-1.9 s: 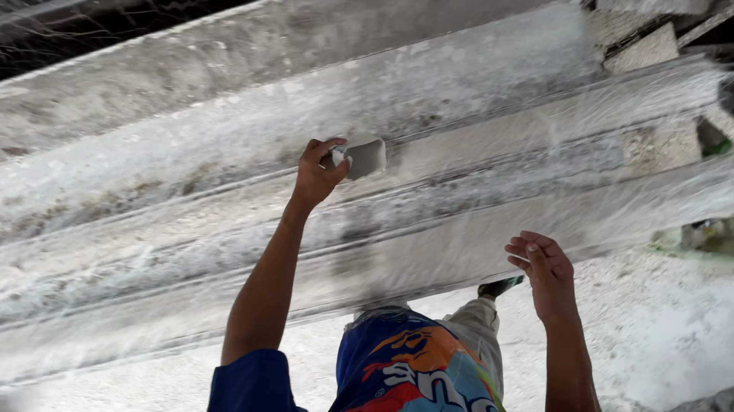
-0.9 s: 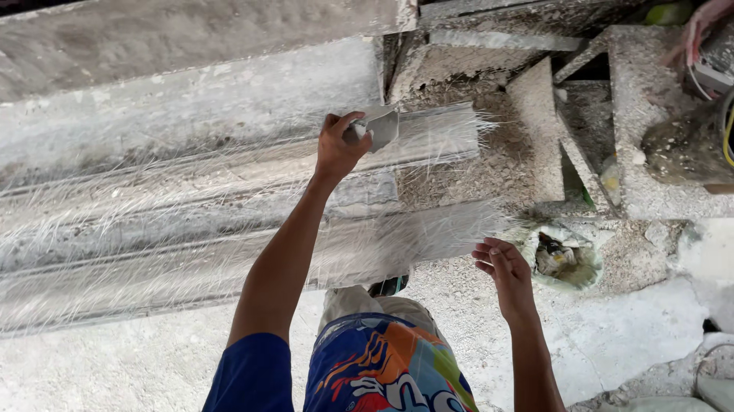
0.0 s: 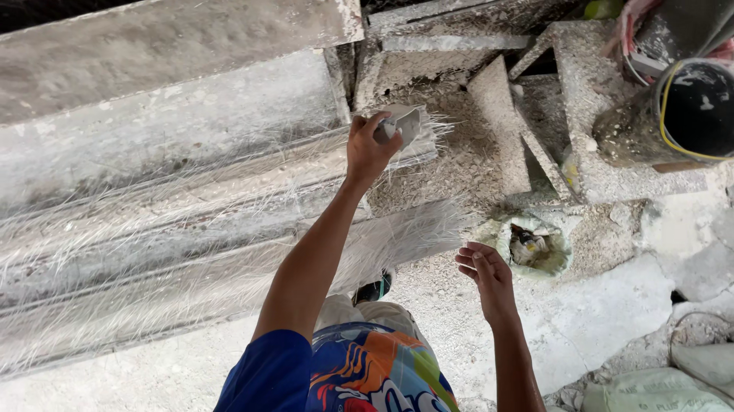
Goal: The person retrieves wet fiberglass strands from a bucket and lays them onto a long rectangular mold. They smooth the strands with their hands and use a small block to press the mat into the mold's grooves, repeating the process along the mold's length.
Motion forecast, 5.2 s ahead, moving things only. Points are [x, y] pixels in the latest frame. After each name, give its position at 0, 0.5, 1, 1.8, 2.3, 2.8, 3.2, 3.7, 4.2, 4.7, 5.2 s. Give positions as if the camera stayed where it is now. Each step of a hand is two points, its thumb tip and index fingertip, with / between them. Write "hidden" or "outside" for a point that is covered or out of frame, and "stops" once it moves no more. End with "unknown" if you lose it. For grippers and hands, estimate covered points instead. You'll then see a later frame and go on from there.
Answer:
small gray plastic scoop: [398, 127] [258, 164] [50, 223] outside outside outside outside outside outside outside outside
left hand: [401, 131]/[391, 108] [266, 174]/[245, 160] [81, 229]/[44, 218] outside outside outside outside outside outside outside outside
right hand: [477, 255]/[468, 246] [415, 231]/[407, 224] [286, 252]/[284, 248] outside outside outside outside outside outside outside outside

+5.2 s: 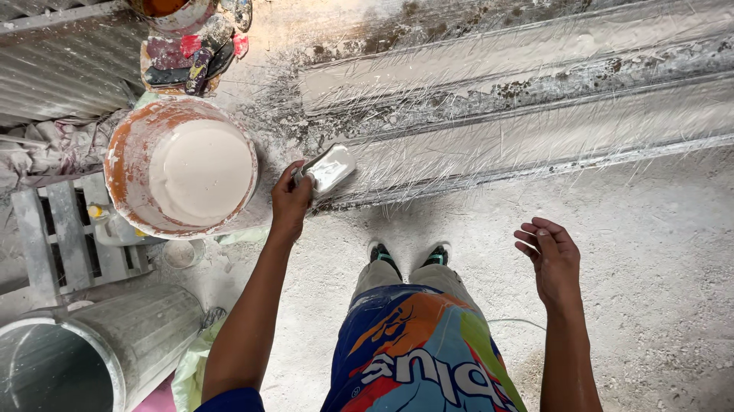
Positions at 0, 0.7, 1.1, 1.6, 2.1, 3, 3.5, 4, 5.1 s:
small gray plastic scoop: [327, 169] [375, 155] [486, 133] [673, 100] outside outside outside outside outside
left hand: [310, 175]/[306, 159] [359, 159]/[354, 141] [457, 134]/[453, 114] [628, 101]/[620, 83] outside outside outside outside outside
right hand: [542, 232]/[534, 221] [563, 240]/[554, 228] [642, 253]/[633, 241] outside outside outside outside outside outside

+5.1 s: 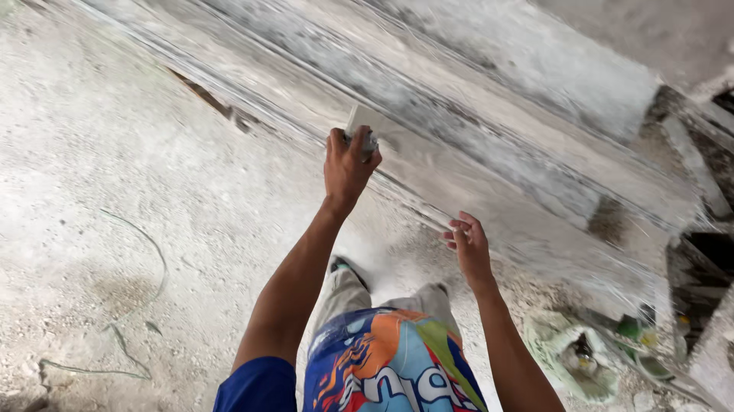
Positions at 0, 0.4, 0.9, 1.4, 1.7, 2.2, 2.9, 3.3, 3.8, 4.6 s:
small gray plastic scoop: [364, 126] [197, 35] outside outside outside outside outside hidden hidden hidden
left hand: [376, 150]/[368, 124] [237, 72]/[215, 40] outside outside outside outside outside outside outside [428, 171]/[401, 148]
right hand: [454, 222]/[457, 206] [344, 145]/[344, 134] [201, 25]/[200, 22] outside outside outside outside outside [277, 7]/outside [505, 126]/[494, 101]

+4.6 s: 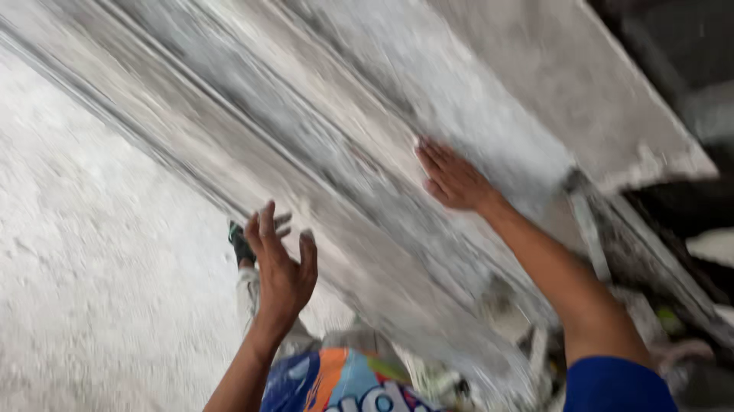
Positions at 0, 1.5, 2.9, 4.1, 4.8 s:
left hand: [308, 233]/[273, 200] [415, 332]/[393, 303] outside outside outside
right hand: [425, 181]/[419, 148] [442, 227]/[442, 196] outside outside outside

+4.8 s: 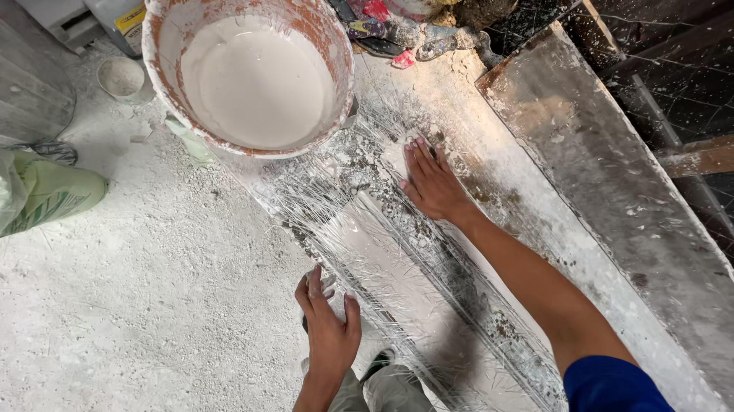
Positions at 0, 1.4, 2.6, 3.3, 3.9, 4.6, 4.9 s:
left hand: [350, 297]/[315, 267] outside/[380, 401] outside outside outside outside outside
right hand: [402, 179]/[408, 144] [420, 318]/[419, 281] outside outside outside outside outside

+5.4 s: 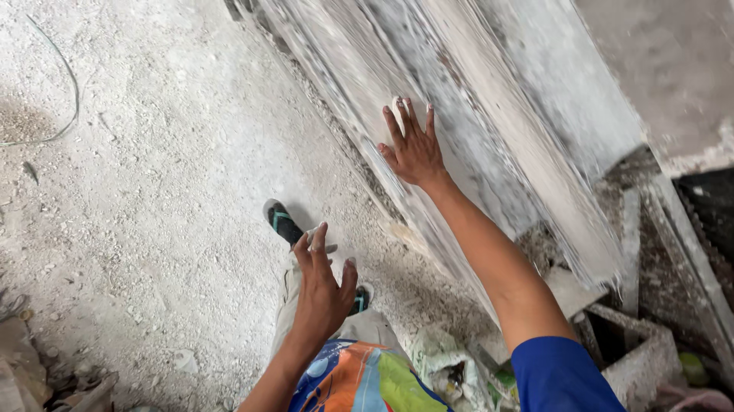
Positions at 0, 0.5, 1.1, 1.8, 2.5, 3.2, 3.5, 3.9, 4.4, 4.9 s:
left hand: [350, 262]/[321, 225] [203, 94]/[159, 49] outside outside outside outside outside outside outside outside
right hand: [379, 145]/[387, 106] outside outside outside outside outside outside outside outside outside

